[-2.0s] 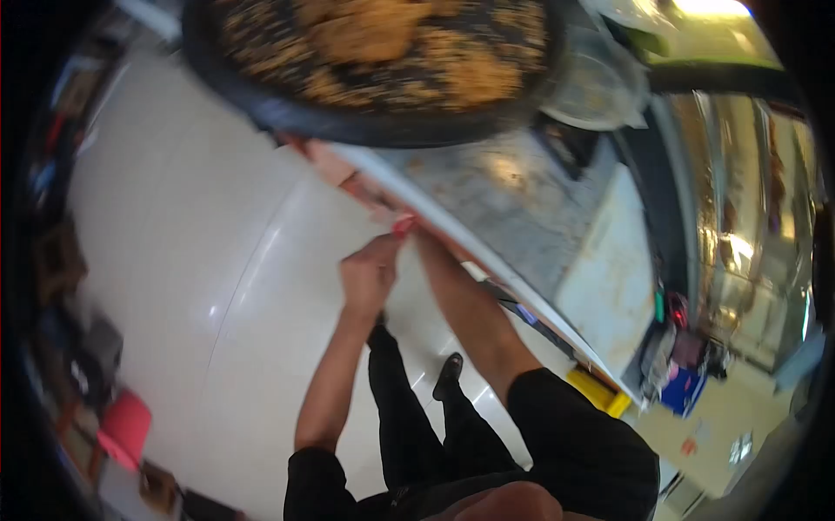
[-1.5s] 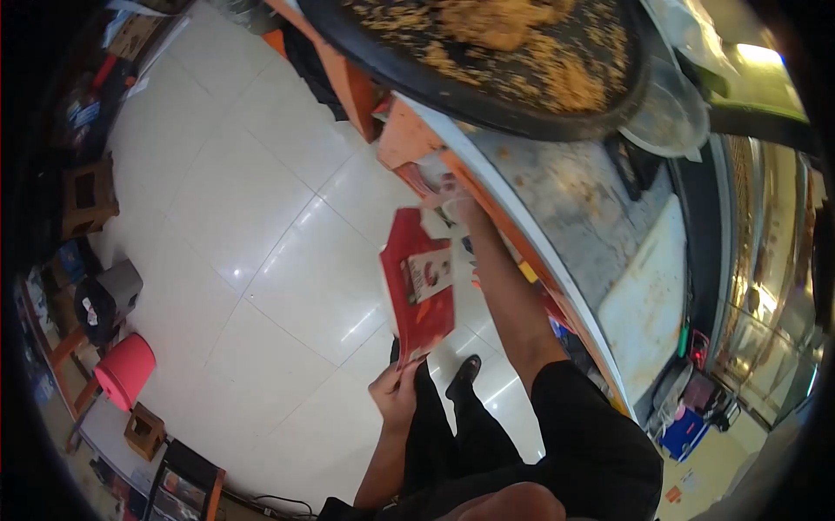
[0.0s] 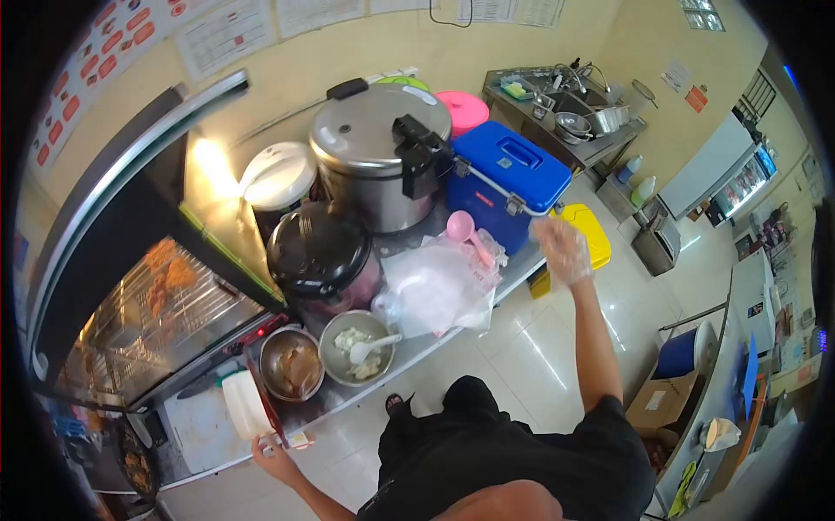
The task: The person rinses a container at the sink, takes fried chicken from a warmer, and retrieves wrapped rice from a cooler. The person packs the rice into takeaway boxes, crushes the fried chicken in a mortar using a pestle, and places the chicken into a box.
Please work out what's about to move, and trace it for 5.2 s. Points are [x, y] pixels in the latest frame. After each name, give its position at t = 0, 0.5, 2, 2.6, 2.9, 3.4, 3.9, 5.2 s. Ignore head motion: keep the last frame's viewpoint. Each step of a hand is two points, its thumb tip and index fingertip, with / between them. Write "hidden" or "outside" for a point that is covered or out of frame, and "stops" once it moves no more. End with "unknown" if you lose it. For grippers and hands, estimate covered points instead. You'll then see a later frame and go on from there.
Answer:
red takeaway box: [254, 406] [259, 381] [259, 381] [259, 381] [259, 381] [259, 381] [259, 381] [247, 411]
blue cooler lid: [513, 164] [506, 175] [533, 134] [533, 133] [534, 131] [528, 133] [507, 165] [482, 207]
wrapped rice ball: hidden hidden hidden hidden hidden hidden [485, 220] [248, 446]
wrapped rice ball: hidden hidden hidden hidden hidden hidden [514, 229] outside
left hand: [267, 437]/[258, 439] [362, 316]/[351, 313] [522, 210]/[532, 207] [526, 212]/[525, 213] [525, 229]/[527, 224] [528, 214]/[529, 209] [481, 218]/[475, 220] outside
right hand: [541, 234]/[540, 230] [535, 146]/[535, 144] [567, 120]/[556, 123] [563, 122]/[553, 123] [559, 122]/[549, 123] [555, 123]/[545, 124] [530, 134]/[519, 123] [225, 440]/[234, 432]

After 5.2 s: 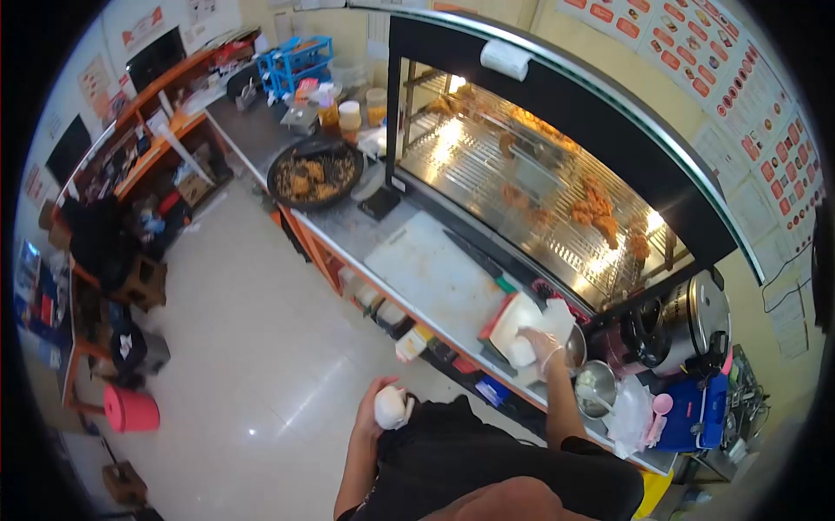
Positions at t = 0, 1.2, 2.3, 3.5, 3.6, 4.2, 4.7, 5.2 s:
red takeaway box: [517, 328] [438, 232] [235, 145] [220, 130] [219, 130] [205, 147] [229, 144] [227, 140]
red takeaway box: hidden hidden [265, 142] [249, 125] [247, 124] [269, 112] [273, 119] [273, 119]
wrapped rice ball: [521, 352] [393, 256] hidden hidden hidden [242, 123] [240, 117] [229, 136]
wrapped rice ball: [390, 406] [240, 173] hidden [280, 149] [280, 149] [280, 149] [280, 149] hidden
left hand: [379, 378]/[397, 379] [235, 170]/[241, 171] [224, 143]/[233, 147] [210, 123]/[214, 125] [205, 122]/[209, 124] [200, 150]/[197, 154] [224, 147]/[211, 152] [204, 142]/[209, 144]
right hand: [521, 329]/[517, 331] [393, 216]/[401, 221] [233, 121]/[237, 125] [216, 119]/[215, 122] [217, 118]/[217, 121] [244, 113]/[248, 107] [237, 122]/[240, 115] [230, 138]/[225, 139]

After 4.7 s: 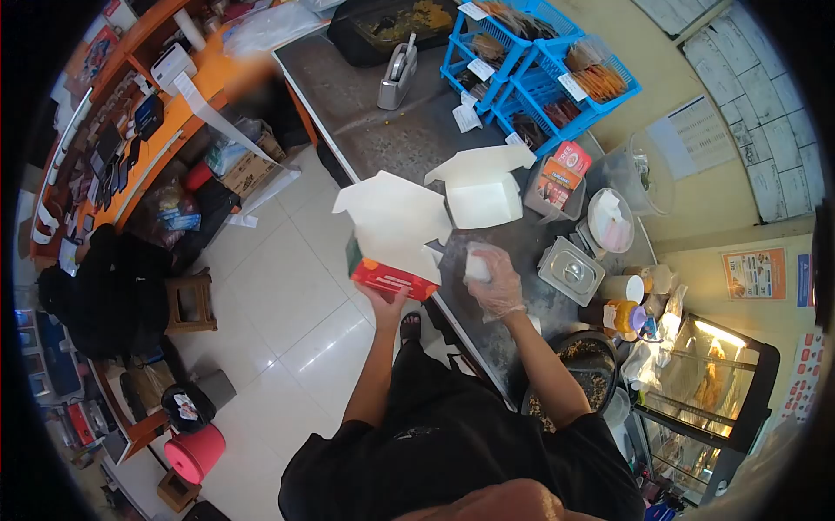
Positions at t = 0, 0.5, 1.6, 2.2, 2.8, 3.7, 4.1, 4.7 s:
red takeaway box: [393, 245] [404, 261] [456, 285] [457, 288] [463, 293] [461, 285] [469, 282] [470, 281]
wrapped rice ball: [478, 266] [425, 278] [441, 294] [442, 294] [444, 297] [444, 298] [452, 291] [452, 291]
wrapped rice ball: [532, 324] hidden [507, 200] [493, 223] stops
left hand: [404, 289]/[355, 274] [347, 274]/[349, 255] [420, 294]/[417, 284] [419, 285]/[418, 276] [423, 285]/[414, 277] [423, 284]/[408, 275] [434, 307]/[419, 293] [463, 349]/[448, 330]
right hand: [469, 281]/[473, 254] [433, 292]/[414, 282] [505, 210]/[510, 186] [502, 268]/[500, 267] [503, 283]/[502, 283] [509, 291]/[508, 293] [612, 390]/[608, 391] [589, 362]/[617, 365]

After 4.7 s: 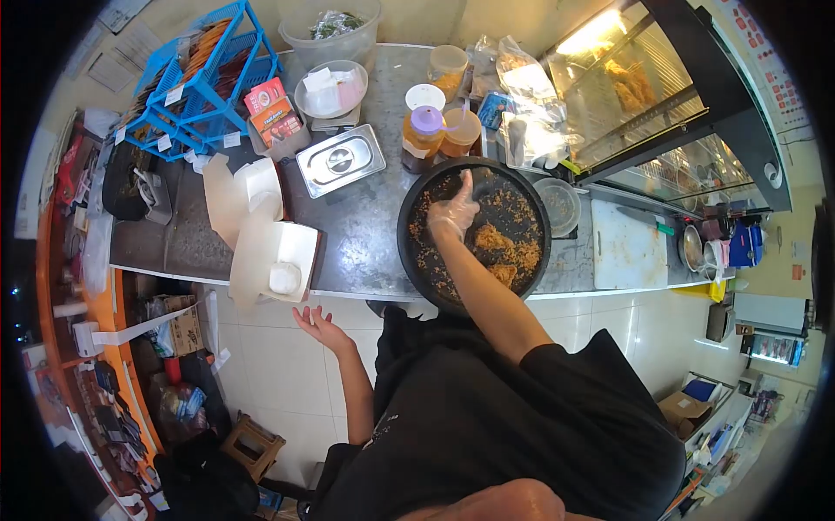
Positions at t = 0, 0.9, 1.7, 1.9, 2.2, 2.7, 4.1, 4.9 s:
dark stone pestle: [446, 195] [510, 257] [552, 267] [552, 311] [512, 274] [521, 273] [510, 272] [486, 284]
fried chicken piece: [502, 274] [502, 274] [502, 274] [502, 274] [476, 250] stops
left hand: [312, 312]/[295, 308] [296, 304]/[287, 301] [342, 325]/[335, 319] [332, 325]/[326, 318] [319, 306]/[318, 297] [313, 305]/[315, 298] [303, 308]/[303, 303] [313, 309]/[314, 301]
right hand: [441, 203]/[476, 173] [493, 238]/[504, 218] [540, 260]/[540, 233] [537, 298]/[539, 278] [503, 266]/[506, 238] [503, 250]/[517, 231] [502, 246]/[516, 233] [484, 269]/[503, 246]

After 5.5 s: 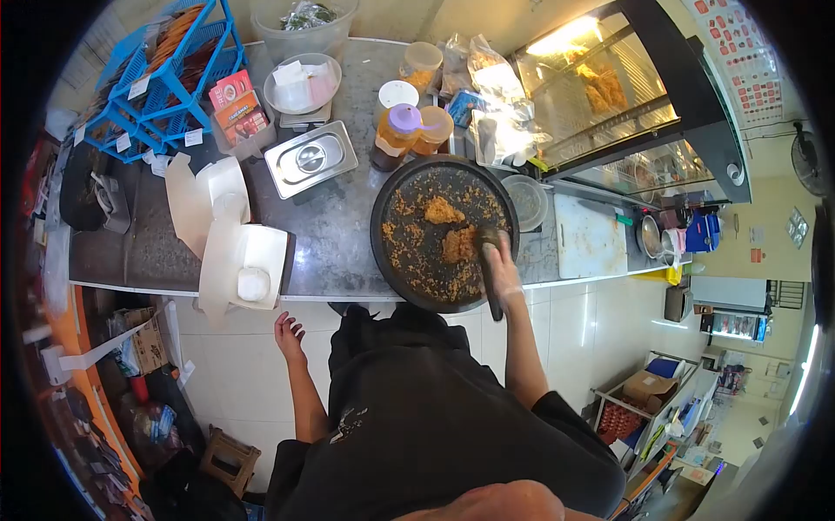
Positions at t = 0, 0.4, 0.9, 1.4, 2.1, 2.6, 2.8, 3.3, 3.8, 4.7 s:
dark stone pestle: [491, 270] [489, 234] [459, 231] [474, 229] [491, 226] [449, 240] [455, 240] [434, 248] [417, 263] [417, 263]
fried chicken piece: [442, 210] [442, 210] [442, 210] [442, 210] [442, 210] [442, 210] [442, 210] [442, 210] [433, 214] [417, 207]
left hand: [287, 321]/[286, 313] [290, 322]/[289, 313] [287, 341]/[286, 333] [293, 344]/[295, 339] [291, 356]/[293, 351] [291, 361]/[292, 356] [290, 360]/[291, 355] [299, 353]/[301, 348] [302, 360]/[303, 355] [283, 365]/[283, 360]
right hand: [495, 249]/[509, 230] [477, 225]/[490, 202] [437, 212]/[450, 187] [453, 205]/[466, 187] [477, 202]/[489, 190] [430, 218]/[449, 197] [428, 218]/[448, 194] [417, 244]/[431, 210] [435, 227]/[429, 194] [437, 196]/[417, 179]

